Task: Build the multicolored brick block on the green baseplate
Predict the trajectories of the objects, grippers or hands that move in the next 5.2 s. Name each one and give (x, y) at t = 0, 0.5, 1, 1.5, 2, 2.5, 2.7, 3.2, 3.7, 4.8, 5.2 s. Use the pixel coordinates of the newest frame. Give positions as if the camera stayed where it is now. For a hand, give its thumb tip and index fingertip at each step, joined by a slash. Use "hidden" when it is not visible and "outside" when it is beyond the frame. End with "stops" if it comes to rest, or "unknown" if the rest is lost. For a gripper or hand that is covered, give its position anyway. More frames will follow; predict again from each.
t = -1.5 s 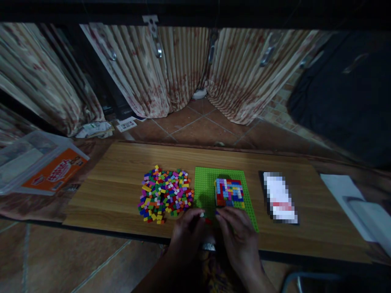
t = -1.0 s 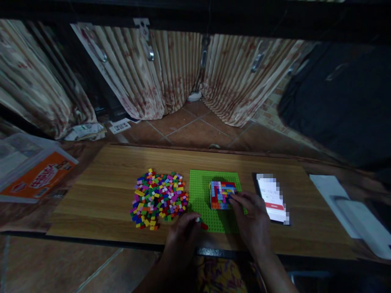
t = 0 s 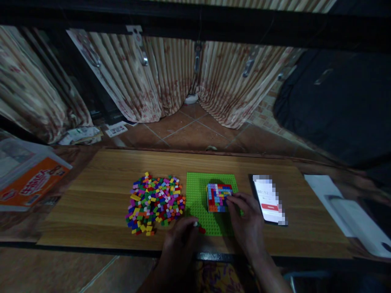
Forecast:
right hand: (230, 202)/(226, 198) (232, 205)/(225, 198) (232, 206)/(223, 199) (232, 204)/(223, 197) (233, 211)/(228, 201) (215, 224)/(207, 218) (216, 225)/(209, 219) (205, 207)/(212, 187) (202, 211)/(211, 189) (203, 208)/(210, 188) unknown

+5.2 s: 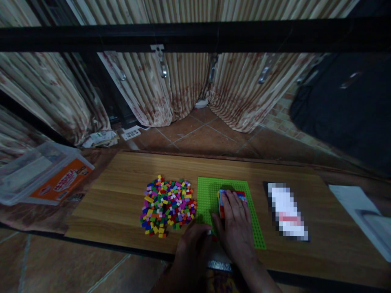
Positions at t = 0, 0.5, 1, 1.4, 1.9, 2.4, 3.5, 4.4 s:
small green brick: hidden hidden hidden hidden (219, 223) (243, 205) (242, 202) (245, 204)
left hand: (207, 237)/(211, 231) (206, 238)/(211, 229) (205, 234)/(207, 223) (205, 234)/(209, 230) (204, 234)/(207, 228) (205, 234)/(208, 230) stops

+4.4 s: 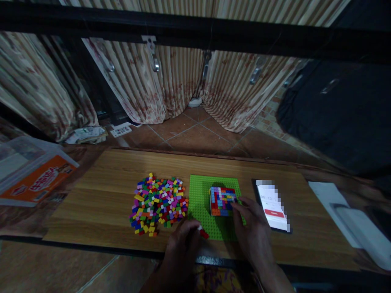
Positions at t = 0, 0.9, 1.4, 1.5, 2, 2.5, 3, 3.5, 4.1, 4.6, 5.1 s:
small white brick: (200, 227) (199, 227) (199, 227) (199, 228) (198, 226) (199, 225) (200, 227) (203, 225) (231, 207) (227, 206) (227, 204)
right hand: (236, 210)/(231, 205) (236, 210)/(231, 204) (234, 210)/(229, 204) (235, 210)/(229, 204) (206, 228)/(201, 222) (203, 228)/(196, 225) (203, 229)/(195, 231) (206, 229)/(200, 228) (234, 210)/(232, 206) (230, 209)/(228, 204) (231, 208)/(229, 206)

